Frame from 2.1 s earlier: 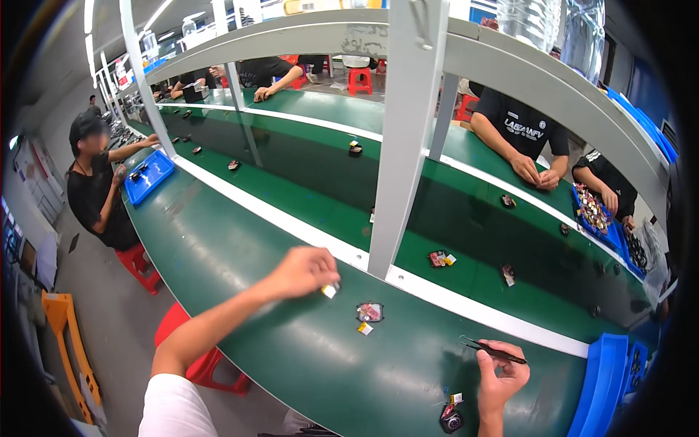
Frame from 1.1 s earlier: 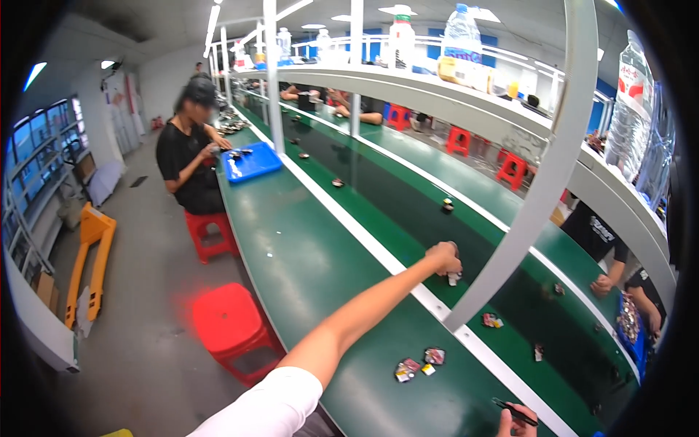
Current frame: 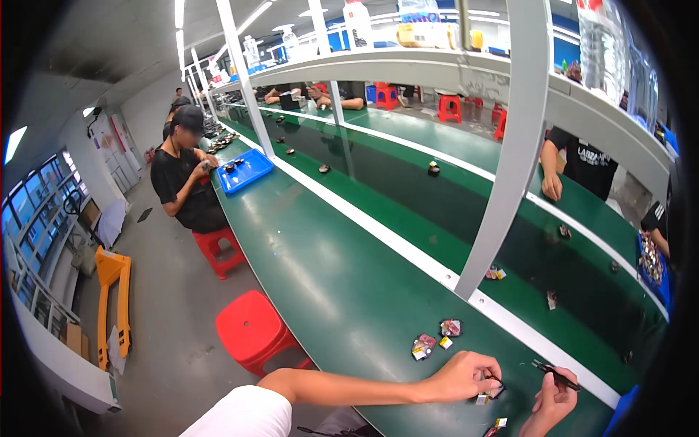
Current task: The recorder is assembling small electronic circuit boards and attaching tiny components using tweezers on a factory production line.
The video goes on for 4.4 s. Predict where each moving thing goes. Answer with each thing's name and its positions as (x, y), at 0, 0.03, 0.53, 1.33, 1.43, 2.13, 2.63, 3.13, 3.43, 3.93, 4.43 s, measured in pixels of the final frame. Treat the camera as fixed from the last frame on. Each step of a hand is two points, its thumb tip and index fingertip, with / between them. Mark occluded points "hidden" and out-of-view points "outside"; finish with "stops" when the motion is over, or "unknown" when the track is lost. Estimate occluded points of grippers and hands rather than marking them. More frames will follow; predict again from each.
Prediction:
black tweezers: (557, 376) (556, 376) (553, 395) (527, 398) (526, 397) (534, 397) (542, 401) (543, 415) (547, 419) (552, 418) (553, 424)
black casing with red circuit board and battery: (490, 388) (490, 387) (498, 388) (504, 385) (505, 385) (514, 390) (517, 399) (522, 403) (528, 404) (531, 406) (534, 409)
left hand: (495, 383)/(496, 378) (494, 382)/(496, 378) (496, 384)/(494, 379) (499, 381)/(495, 378) (501, 380)/(496, 378) (511, 384)/(507, 383) (518, 390)/(512, 393) (524, 393)/(522, 393) (527, 398)/(530, 393) (530, 403)/(533, 394) (533, 404)/(537, 396)
right hand: (548, 375)/(553, 369) (547, 376)/(553, 370) (537, 391)/(544, 389) (511, 397)/(520, 391) (510, 398)/(519, 392) (520, 399)/(526, 394) (527, 403)/(533, 397) (528, 413)/(533, 412) (533, 415)/(538, 414) (538, 416)/(545, 412) (539, 421)/(546, 419)

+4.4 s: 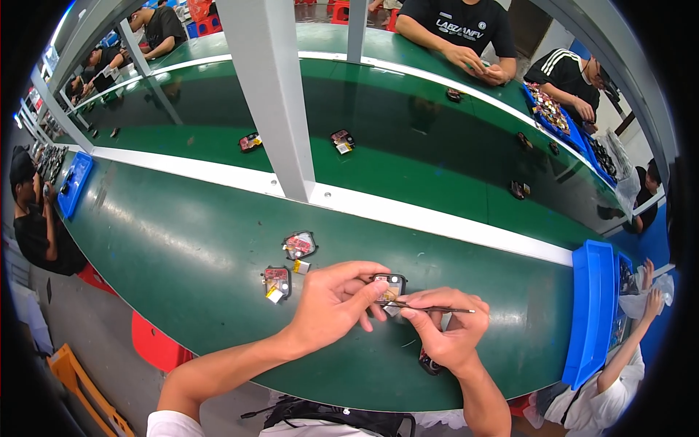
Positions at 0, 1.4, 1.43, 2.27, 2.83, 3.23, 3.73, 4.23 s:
black tweezers: (433, 308) (444, 306) (449, 306) (493, 261) (486, 265) (492, 258) stops
black casing with red circuit board and battery: (389, 290) (408, 281) (408, 279) (435, 219) (411, 167) stops
left hand: (381, 284)/(387, 271) (408, 276)/(407, 268) (408, 275)/(406, 267) (431, 218)/(424, 202) (428, 280)/(430, 275) (427, 297)/(431, 286) stops
right hand: (406, 307)/(414, 303) (427, 299)/(434, 301) (429, 298)/(436, 300) (479, 259)/(490, 253) (474, 263)/(483, 257) (481, 257)/(488, 250) stops

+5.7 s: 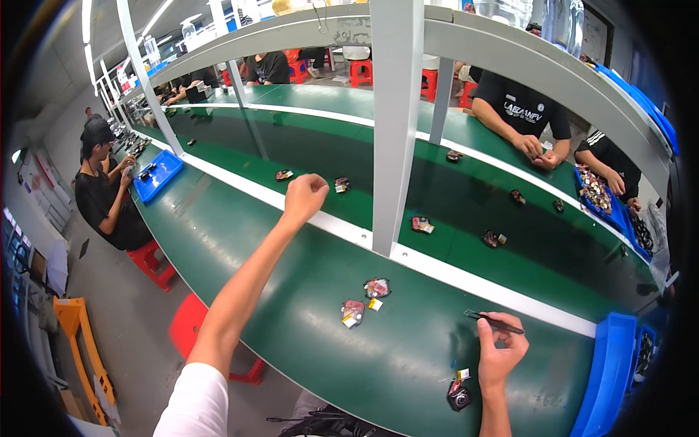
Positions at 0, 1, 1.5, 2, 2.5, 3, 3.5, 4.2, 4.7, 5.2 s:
black tweezers: (496, 322) (499, 324) (507, 323) (482, 337) (476, 336) (476, 337) (475, 348) (474, 345) (465, 357) (458, 364)
black casing with red circuit board and battery: (342, 185) (368, 288) (456, 336) (454, 319) (452, 319) (450, 325) (450, 327) (446, 328) stops
left hand: (325, 187)/(323, 184) (350, 280)/(355, 273) (439, 335)/(443, 329) (431, 326)/(440, 314) (434, 329)/(443, 313) (434, 329)/(445, 317) (436, 327)/(447, 322) (433, 329)/(445, 319) (433, 328)/(443, 319) (442, 326)/(447, 320)
right hand: (482, 321)/(490, 318) (484, 324)/(492, 320) (496, 321)/(504, 317) (462, 340)/(471, 332) (457, 339)/(467, 332) (459, 340)/(467, 334) (455, 345)/(462, 345) (454, 345)/(463, 342) (450, 351)/(453, 349) (451, 351)/(447, 353)

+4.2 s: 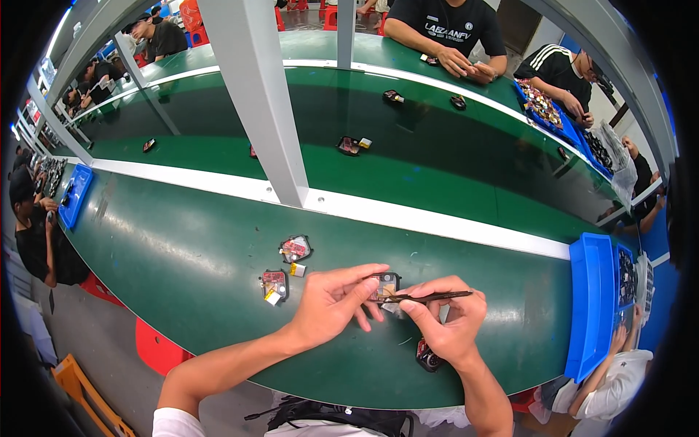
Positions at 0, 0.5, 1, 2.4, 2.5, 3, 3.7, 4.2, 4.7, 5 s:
black tweezers: (430, 296) (423, 312) (417, 322) (445, 277) (474, 282) (458, 271) (448, 294) (435, 290) stops
black casing with red circuit board and battery: (386, 287) (384, 287) (389, 285) (344, 167) stops
black casing with red circuit board and battery: (351, 145) (351, 145) (351, 145) (328, 138) (327, 137) (237, 236) (393, 288) (385, 284) stops
left hand: (374, 283)/(387, 267) (374, 282)/(385, 267) (386, 277)/(391, 266) (311, 126)/(312, 130) (316, 129)/(309, 129) (239, 222)/(242, 225) (390, 282)/(388, 276) (382, 284)/(380, 271) stops
right hand: (405, 300)/(416, 294) (402, 307)/(405, 307) (405, 306)/(399, 312) (430, 276)/(438, 268) (448, 275)/(456, 265) (442, 269)/(448, 259) (424, 301)/(435, 291) (416, 295)/(427, 286) stops

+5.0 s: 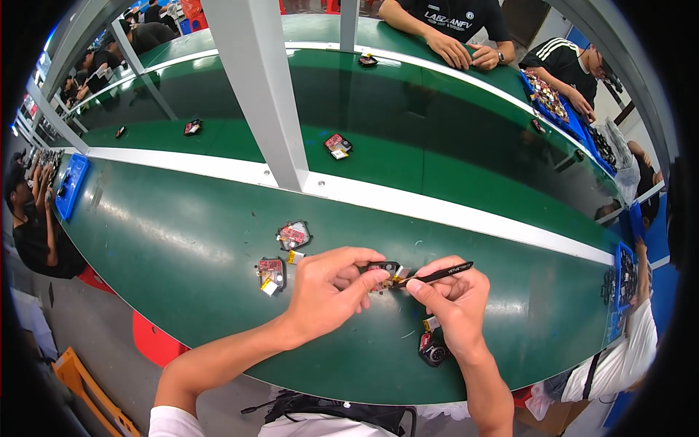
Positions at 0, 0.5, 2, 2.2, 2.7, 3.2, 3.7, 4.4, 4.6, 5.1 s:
black tweezers: (435, 275) (445, 293) (440, 304) (430, 311) (458, 284) (465, 269) (460, 271) (457, 270) (461, 264) (473, 259)
black casing with red circuit board and battery: (271, 274) (271, 274) (271, 274) (271, 274) (271, 274) (271, 274) (271, 274) (286, 281) (296, 288) (406, 258)
black casing with red circuit board and battery: (384, 273) (401, 277) (405, 272) (403, 274) (394, 230) (393, 164) stops
left hand: (380, 275)/(378, 261) (384, 269)/(396, 260) (390, 274)/(397, 255) (390, 275)/(394, 257) (396, 217)/(395, 210) (409, 204)/(400, 183) (245, 235)/(247, 233) (293, 272)/(295, 258) (306, 277)/(305, 265) (403, 244)/(407, 238)
right hand: (412, 282)/(420, 274) (416, 290)/(427, 288) (417, 296)/(422, 297) (415, 299)/(416, 301) (429, 281)/(442, 276) (445, 265)/(456, 257) (436, 271)/(449, 263) (438, 271)/(447, 264) (447, 269)/(455, 260) (457, 259)/(463, 249)

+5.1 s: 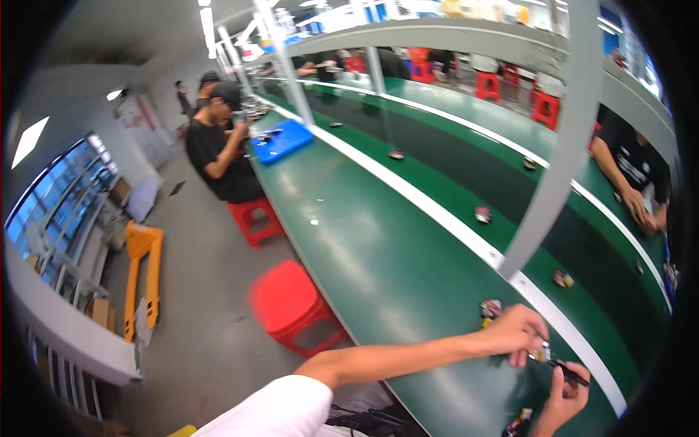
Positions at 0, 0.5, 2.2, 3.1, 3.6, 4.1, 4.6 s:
black tweezers: (568, 373) (556, 383) (553, 377) (553, 392) (552, 387) (548, 391) (541, 402)
black casing with red circuit board and battery: (540, 347) (527, 355) (533, 360) stops
left hand: (538, 340)/(541, 338) (525, 352)/(527, 347) (526, 364)/(534, 350) (530, 362)/(538, 355) (529, 361)/(538, 354) (530, 359)/(538, 354) (528, 365)/(538, 353)
right hand: (559, 368)/(566, 362) (544, 380)/(555, 376) (541, 376)/(545, 371) (538, 384)/(545, 384) (537, 382)/(546, 380) (533, 386)/(543, 385) (533, 387)/(536, 388)

